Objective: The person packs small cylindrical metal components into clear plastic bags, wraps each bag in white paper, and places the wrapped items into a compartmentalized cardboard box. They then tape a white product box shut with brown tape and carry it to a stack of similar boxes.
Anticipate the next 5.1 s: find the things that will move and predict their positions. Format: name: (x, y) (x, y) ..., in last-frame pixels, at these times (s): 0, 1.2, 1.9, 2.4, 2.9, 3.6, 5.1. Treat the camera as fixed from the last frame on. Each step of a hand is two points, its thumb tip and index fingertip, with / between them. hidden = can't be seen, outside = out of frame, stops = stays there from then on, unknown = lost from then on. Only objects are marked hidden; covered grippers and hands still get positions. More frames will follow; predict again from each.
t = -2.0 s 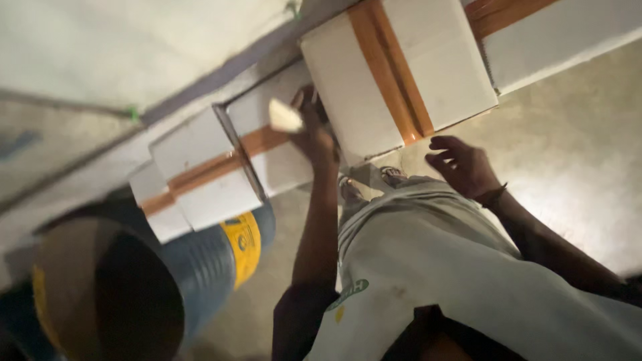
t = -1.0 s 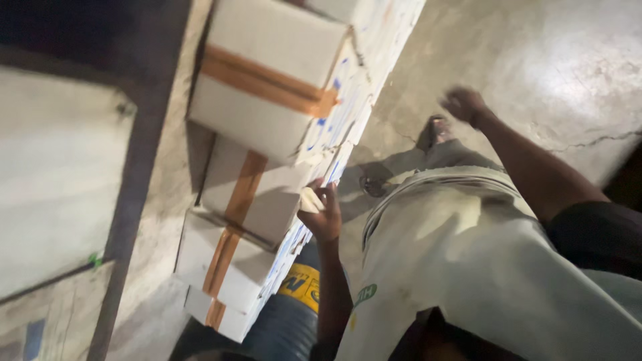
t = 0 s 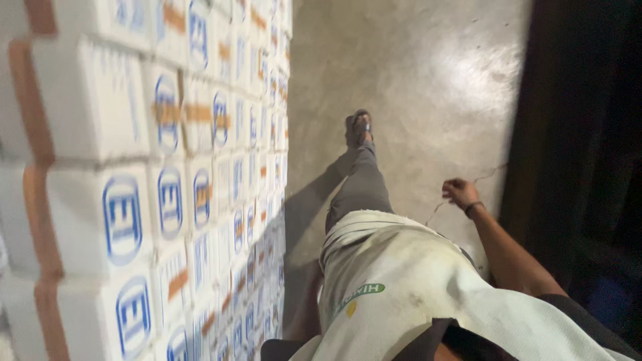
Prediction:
left hand: (334, 253)/(321, 252) outside outside outside outside outside outside
right hand: (439, 179)/(437, 178) outside outside outside outside outside outside

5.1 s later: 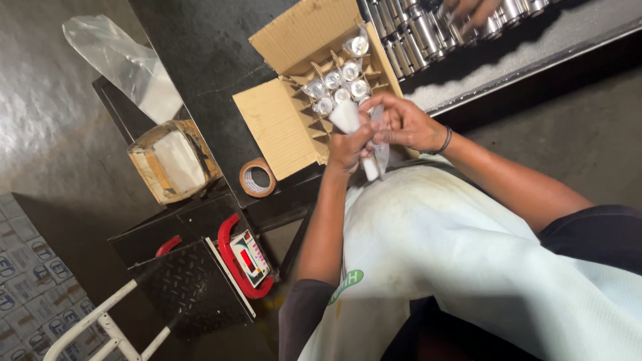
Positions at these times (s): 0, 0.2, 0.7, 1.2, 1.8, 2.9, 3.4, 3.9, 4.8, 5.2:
white bundle of plastic bags: (356, 135) (336, 140) (349, 126) (379, 136) (341, 161) (331, 133) (343, 126) (341, 155) (328, 163) (350, 147)
shiny metal cylinder: hidden hidden (446, 35) (385, 107) (362, 137) hidden hidden hidden hidden hidden
shiny metal cylinder: hidden hidden hidden hidden hidden hidden (438, 31) (363, 131) (335, 121) hidden
small clear plastic bag: (379, 140) (371, 122) (371, 107) (376, 104) (357, 136) hidden hidden hidden hidden hidden
small clear plastic bag: hidden hidden hidden hidden hidden (356, 121) (368, 112) (366, 138) (335, 121) hidden
left hand: (373, 123)/(368, 119) (351, 132)/(344, 131) (359, 127)/(347, 114) (385, 138)/(380, 114) (345, 149)/(331, 127) (346, 127)/(337, 127) (357, 115)/(352, 123) (332, 130)/(338, 128) (320, 145)/(326, 137) (329, 130)/(335, 116)
right hand: (374, 132)/(366, 104) (400, 115)/(406, 83) (449, 43)/(456, 55) (394, 114)/(392, 96) (378, 154)/(364, 128) (427, 63)/(450, 36) (440, 50)/(458, 55) (370, 123)/(362, 127) (333, 123)/(329, 116) (346, 119)/(351, 115)

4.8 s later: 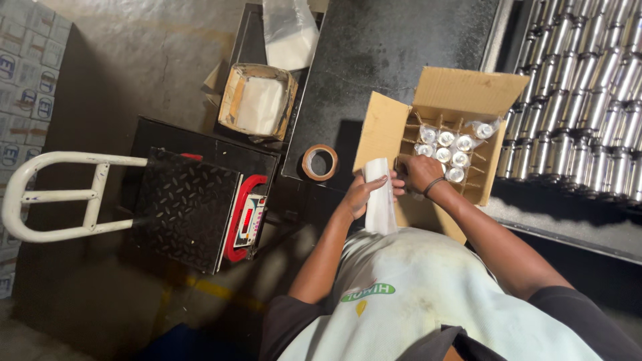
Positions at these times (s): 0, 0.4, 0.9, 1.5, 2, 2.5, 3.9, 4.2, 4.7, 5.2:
white bundle of plastic bags: (378, 197) (406, 198) (415, 172) (402, 170) (420, 171) (402, 191) (411, 172) (419, 174) (375, 200) (372, 204)
shiny metal cylinder: hidden hidden hidden hidden (522, 177) (455, 202) hidden hidden hidden hidden
shiny metal cylinder: hidden hidden hidden hidden hidden hidden (555, 161) (472, 196) (425, 168) (407, 162)
small clear plastic bag: hidden (412, 160) (444, 188) (426, 171) (448, 171) (451, 200) hidden hidden hidden hidden
small clear plastic bag: hidden hidden hidden hidden hidden hidden (435, 174) (444, 176) (417, 164) (407, 162)
left hand: (385, 178)/(392, 176) (401, 172)/(412, 166) (431, 185)/(428, 179) (419, 170)/(408, 174) (437, 173)/(430, 176) (415, 170)/(418, 172) (427, 175)/(418, 175) (437, 173)/(431, 173) (376, 166)/(380, 176) (388, 184)/(391, 178)
right hand: (402, 170)/(404, 163) (427, 173)/(432, 173) (448, 201)/(463, 174) (540, 198)/(584, 188) (535, 185)/(517, 198) (464, 214)/(463, 197) (541, 173)/(569, 170) (494, 202)/(482, 203) (418, 182)/(418, 169) (398, 173)/(399, 158)

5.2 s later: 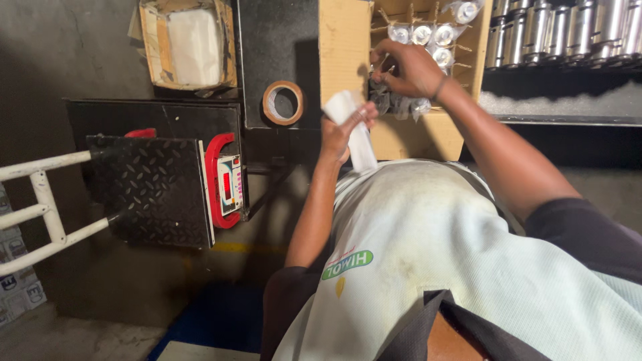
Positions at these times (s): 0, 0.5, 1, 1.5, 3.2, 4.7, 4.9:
white bundle of plastic bags: (351, 132) (394, 92) (395, 90) (378, 115) (378, 87) (357, 125) (372, 123)
shiny metal cylinder: (379, 76) (390, 69) stops
shiny metal cylinder: hidden hidden (597, 32) (408, 98) (396, 47) stops
small clear plastic bag: (379, 76) (390, 69) stops
small clear plastic bag: hidden (425, 102) (445, 82) (409, 108) (396, 47) stops
small clear plastic bag: hidden hidden hidden hidden (426, 74) (379, 70) (384, 60)
left hand: (363, 107)/(365, 99) (412, 93)/(404, 87) (415, 88)/(404, 86) (380, 85)/(384, 81) (398, 83)/(388, 83) (359, 97)/(361, 85) (367, 94)/(371, 85)
right hand: (372, 92)/(370, 74) (419, 112)/(427, 85) (565, 45)/(577, 39) (421, 91)/(412, 90) (540, 21)/outside (370, 78)/(370, 62) (409, 71)/(412, 79)

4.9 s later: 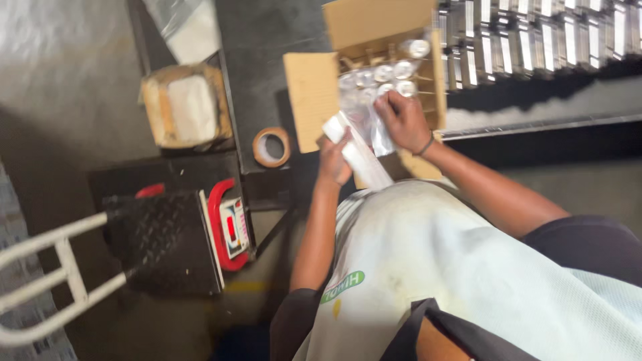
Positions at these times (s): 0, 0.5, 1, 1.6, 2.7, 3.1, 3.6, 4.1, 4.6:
white bundle of plastic bags: (357, 152) (333, 121) (352, 120) (345, 145) (347, 144) (348, 124) (361, 125) (341, 162) (349, 162)
shiny metal cylinder: (352, 98) (348, 80) stops
shiny metal cylinder: hidden hidden (475, 10) (371, 128) hidden hidden (344, 65) stops
shiny metal cylinder: hidden hidden hidden hidden hidden hidden (441, 90) (380, 143) (373, 113)
small clear plastic bag: (352, 99) (348, 80) stops
small clear plastic bag: (373, 128) (363, 115) (385, 110) (368, 132) hidden hidden (344, 65) stops
small clear plastic bag: hidden hidden hidden hidden (386, 127) (374, 110) (392, 110) (375, 145) (373, 115)
left hand: (348, 128)/(351, 118) (348, 119)/(340, 121) (368, 111)/(360, 123) (338, 115)/(341, 121) (358, 115)/(360, 114) (363, 122)/(357, 123) (375, 118)/(370, 124) (339, 130)/(345, 140) (342, 143)/(352, 138)
right hand: (383, 102)/(387, 108) (425, 83)/(447, 42) outside/(490, 6) (380, 125)/(372, 121) (384, 116)/(392, 118) (434, 102)/(452, 79) (456, 94)/(444, 109) (384, 149)/(379, 135) (373, 109)/(382, 91)

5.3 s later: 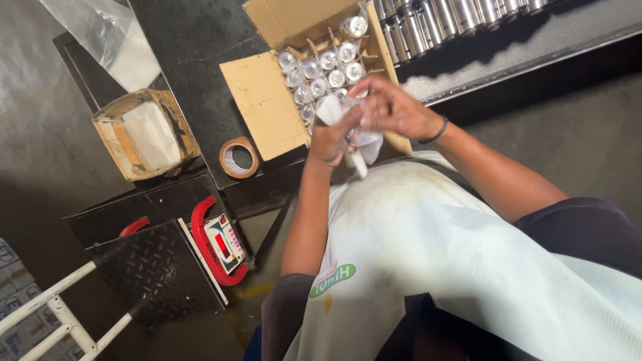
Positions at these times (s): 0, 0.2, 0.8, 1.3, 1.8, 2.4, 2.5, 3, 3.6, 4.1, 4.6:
white bundle of plastic bags: (343, 135) (313, 111) (365, 115) (320, 150) (332, 143) (341, 120) (328, 103) (313, 104) (320, 140) (327, 134) (343, 124)
shiny metal cylinder: hidden hidden (351, 98) (317, 35) (302, 47) stops
shiny metal cylinder: hidden hidden hidden hidden hidden hidden hidden (393, 20) (368, 63) (319, 39) (319, 39)
small clear plastic bag: (365, 135) (337, 109) (335, 100) (308, 37) (302, 47) stops
small clear plastic bag: hidden hidden hidden hidden hidden (361, 122) (359, 103) (333, 90) (351, 52) (319, 39) (319, 39)
left hand: (358, 109)/(354, 114) (329, 107)/(321, 114) (357, 107)/(357, 101) (315, 122)/(315, 123) (328, 119)/(336, 111) (352, 96)/(346, 95) (345, 102)/(340, 103) (326, 93)/(327, 101) (306, 109)/(315, 117) (322, 115)/(323, 104) (354, 99)/(348, 104)
right hand: (369, 118)/(360, 92) (425, 53)/(446, 27) (366, 108)/(360, 83) (322, 44)/(328, 12) (326, 69)/(319, 49) (363, 109)/(357, 80) (373, 93)/(367, 61) (414, 26)/(410, 31) (360, 70)/(365, 47) (338, 93)/(345, 86) (369, 110)/(361, 81)

